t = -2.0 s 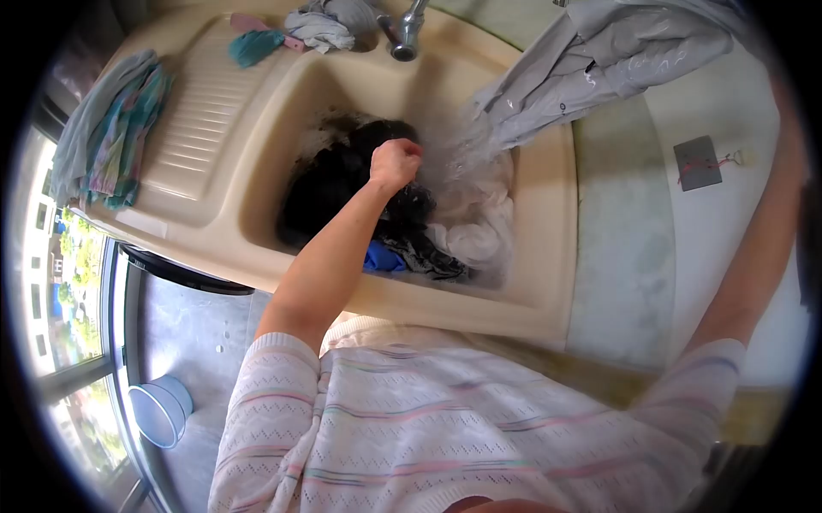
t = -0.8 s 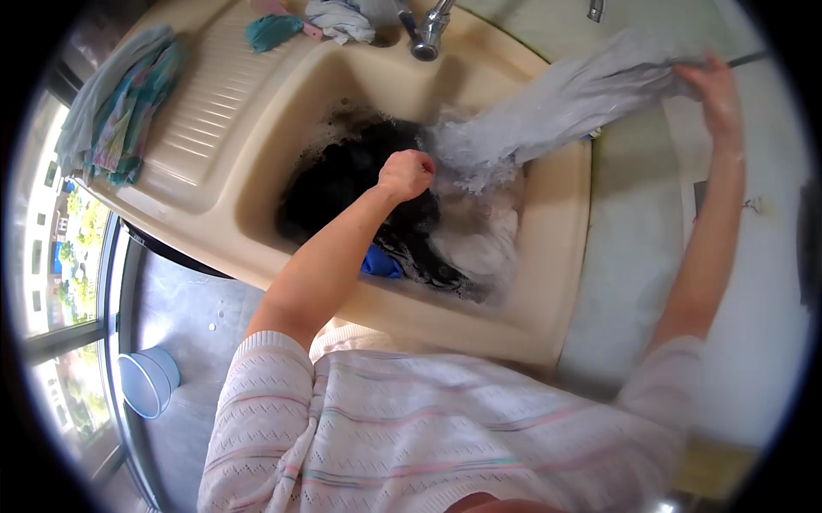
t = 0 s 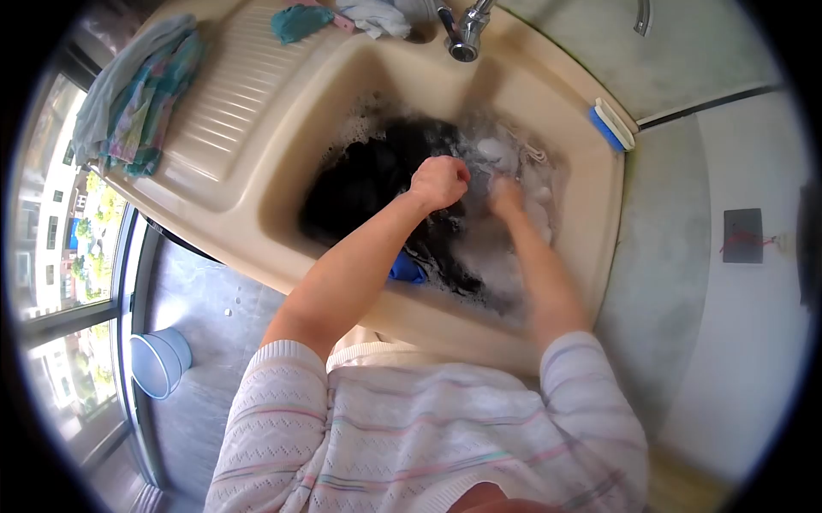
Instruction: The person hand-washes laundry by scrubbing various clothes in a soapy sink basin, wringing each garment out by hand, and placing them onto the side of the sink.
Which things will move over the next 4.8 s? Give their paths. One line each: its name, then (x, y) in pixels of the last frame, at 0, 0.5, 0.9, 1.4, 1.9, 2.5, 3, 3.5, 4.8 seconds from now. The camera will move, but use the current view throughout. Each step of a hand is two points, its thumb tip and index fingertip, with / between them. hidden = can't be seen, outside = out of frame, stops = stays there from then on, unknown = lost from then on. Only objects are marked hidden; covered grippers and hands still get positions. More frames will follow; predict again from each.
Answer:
light grey garment: (488, 160) (608, 103) (608, 90) (530, 150) (535, 163) (508, 161) (503, 169) (532, 196) (516, 126)
left hand: (459, 184)/(462, 180) (505, 187)/(487, 95) (498, 105)/(490, 73) (533, 149)/(540, 117) (519, 137)/(517, 110) (492, 200)/(486, 178) (519, 194)/(516, 192) (496, 198)/(519, 210) (478, 157)/(493, 159)
right hand: (495, 194)/(495, 175) (715, 56)/outside (741, 132)/(741, 100) (464, 194)/(499, 134) (553, 131)/(543, 118) (507, 140)/(499, 143) (495, 136)/(494, 146) (576, 169)/(536, 141) (555, 43)/(577, 29)

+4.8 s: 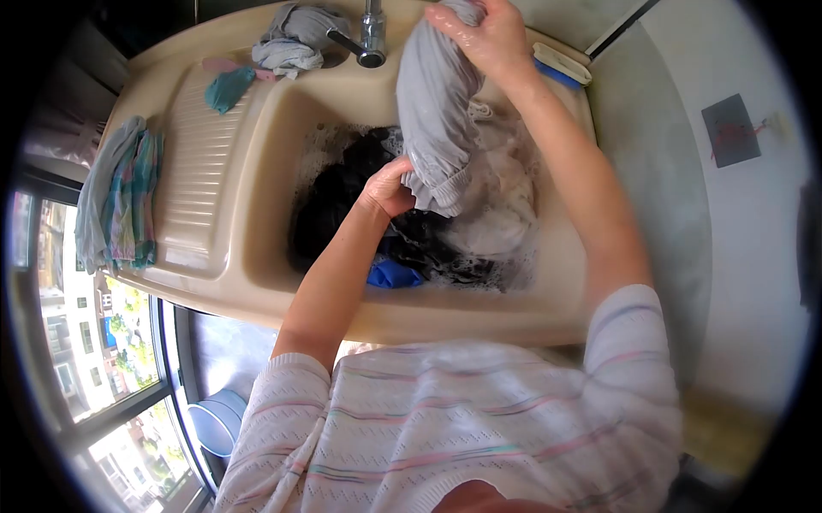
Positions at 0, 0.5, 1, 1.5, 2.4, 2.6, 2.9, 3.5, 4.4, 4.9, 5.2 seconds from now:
light grey garment: (437, 109) (417, 106) (450, 196) (433, 145) (442, 211) (441, 215) (443, 221) (454, 221) (369, 132) (90, 143) (108, 172)
left hand: (418, 152)/(439, 146) (361, 115)/(426, 112) (451, 164)/(442, 150) (373, 115)/(382, 114) (499, 238)/(495, 224) (494, 237)/(491, 225) (500, 243)/(495, 229) (493, 256)/(494, 243) (284, 104)/(282, 100) (61, 186)/(45, 196) (79, 212)/(74, 226)
right hand: (431, 14)/outside (448, 76)/(455, 29) (457, 162)/(451, 168) (486, 118)/(463, 112) (406, 200)/(413, 206) (398, 217)/(404, 216) (392, 228)/(397, 222) (401, 228)/(403, 220) (447, 187)/(439, 179) (444, 197)/(439, 198) (472, 189)/(466, 190)

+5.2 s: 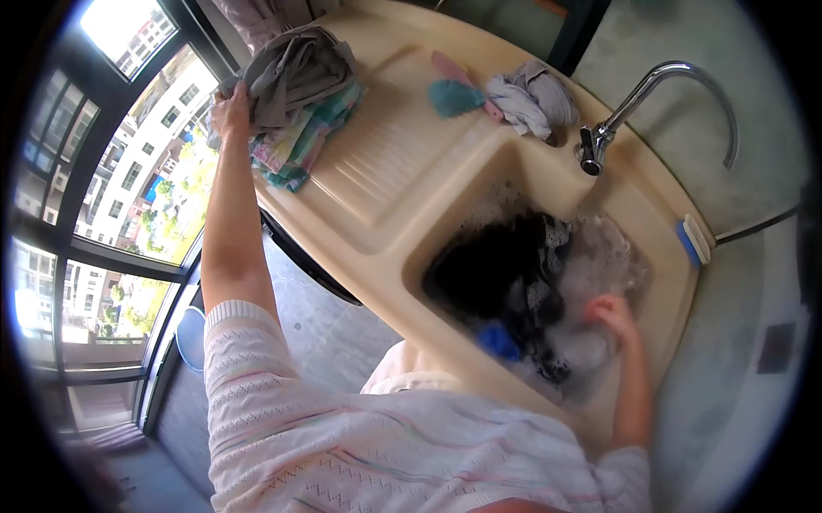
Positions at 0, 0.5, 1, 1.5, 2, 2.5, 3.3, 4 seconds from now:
pale pink garment: (597, 263) (597, 263) (608, 289) (598, 283) (572, 300) (594, 274) (602, 269) (583, 288)
left hand: (244, 84)/(225, 91) (291, 80)/(270, 57) (576, 232)/(577, 223) (611, 247)/(611, 241) (584, 267)/(584, 253) (609, 240)/(609, 248) (591, 231)/(599, 246) (588, 281)/(589, 260)
right hand: (595, 309)/(590, 307) (626, 278)/(633, 268) (611, 280)/(608, 278) (626, 274)/(626, 276) (587, 278)/(592, 275) (613, 244)/(607, 247) (595, 262)/(593, 270) (596, 275)/(606, 274)

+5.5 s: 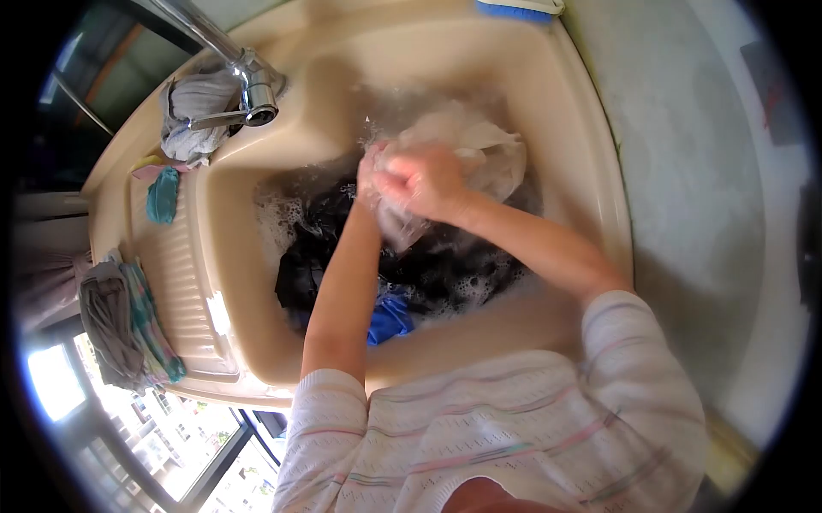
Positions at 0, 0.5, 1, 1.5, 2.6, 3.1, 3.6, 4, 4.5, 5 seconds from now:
pale pink garment: (437, 154) (433, 154) (440, 157) (434, 164) (425, 164) (446, 131) (405, 208) (438, 163) (515, 350) (334, 288)
left hand: (378, 146)/(396, 143) (371, 120)/(370, 119) (449, 197)/(443, 177) (437, 138)/(433, 130) (415, 204)/(406, 195) (227, 44)/(242, 46) (357, 33)/(393, 46) (420, 192)/(402, 176) unknown
right hand: (386, 169)/(402, 167) (481, 115)/(479, 121) (469, 196)/(471, 162) (460, 164)/(475, 130) (479, 182)/(480, 162) (602, 51)/(583, 11) (344, 140)/(341, 77) (473, 193)/(470, 172) (532, 37)/(480, 35) (426, 305)/(383, 273)

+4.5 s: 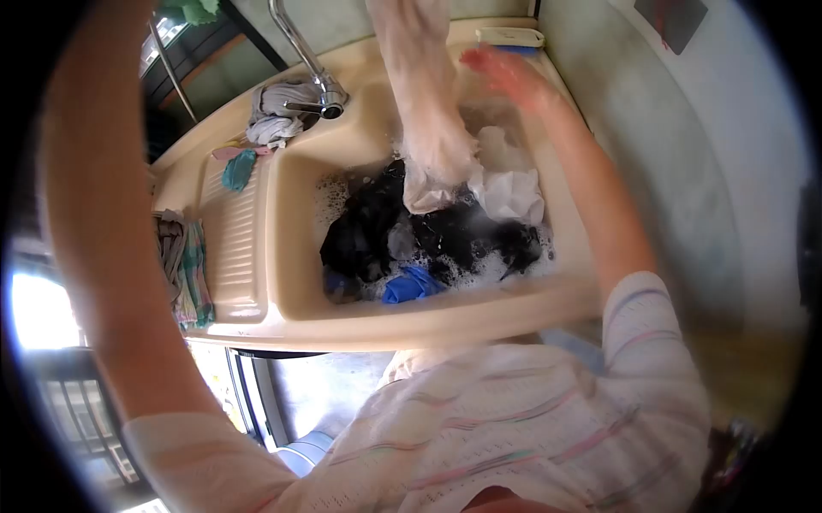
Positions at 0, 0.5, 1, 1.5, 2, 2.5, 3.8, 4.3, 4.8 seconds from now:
pale pink garment: (424, 96) (366, 116) (442, 209) (456, 214) (395, 52) (441, 145) (458, 172) (422, 59) (453, 146)
black garment: (370, 231) (370, 231) (370, 231) (394, 195) (391, 240) (352, 238) stops
right hand: (484, 47)/(465, 57) (425, 206)/(399, 191) (487, 193)/(488, 189) (480, 196)/(480, 185) outside (455, 134)/(461, 125) (490, 168)/(494, 160) outside (476, 176)/(472, 160)

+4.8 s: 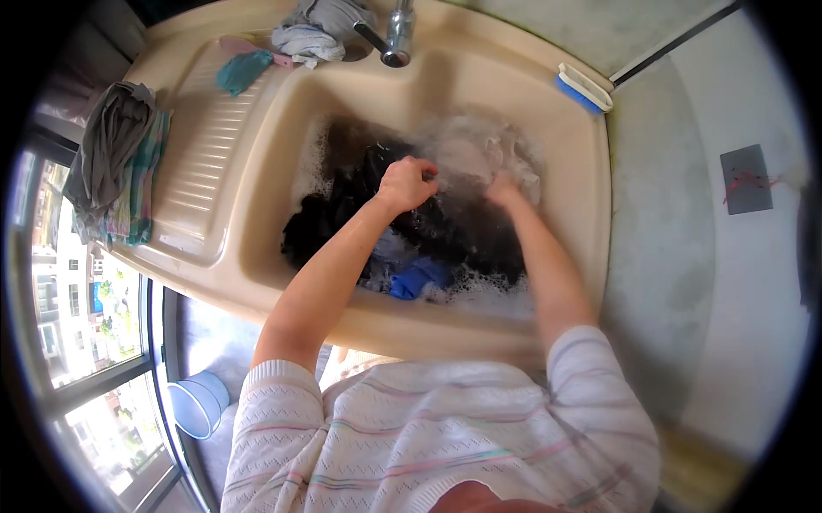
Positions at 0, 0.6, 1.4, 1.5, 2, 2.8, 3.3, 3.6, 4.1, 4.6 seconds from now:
pale pink garment: (478, 154) (477, 189) (463, 130) (467, 134) (494, 169) (505, 172) (475, 205) (497, 166) (471, 173) (453, 221)
left hand: (433, 186)/(431, 175) (423, 138)/(475, 159) (427, 123)/(454, 116) (432, 132)/(461, 120) (512, 186)/(456, 154) (508, 158)/(517, 163) (492, 217)/(473, 198) (470, 160)/(480, 167) (458, 142)/(457, 124) (500, 286)/(515, 256)
right hand: (487, 193)/(488, 176) (511, 246)/(502, 244) (440, 149)/(424, 128) (451, 148)/(433, 129) (507, 125)/(496, 127) (524, 103)/(503, 104) (475, 185)/(477, 173) (511, 142)/(521, 125) (519, 165)/(504, 163) (443, 187)/(451, 203)

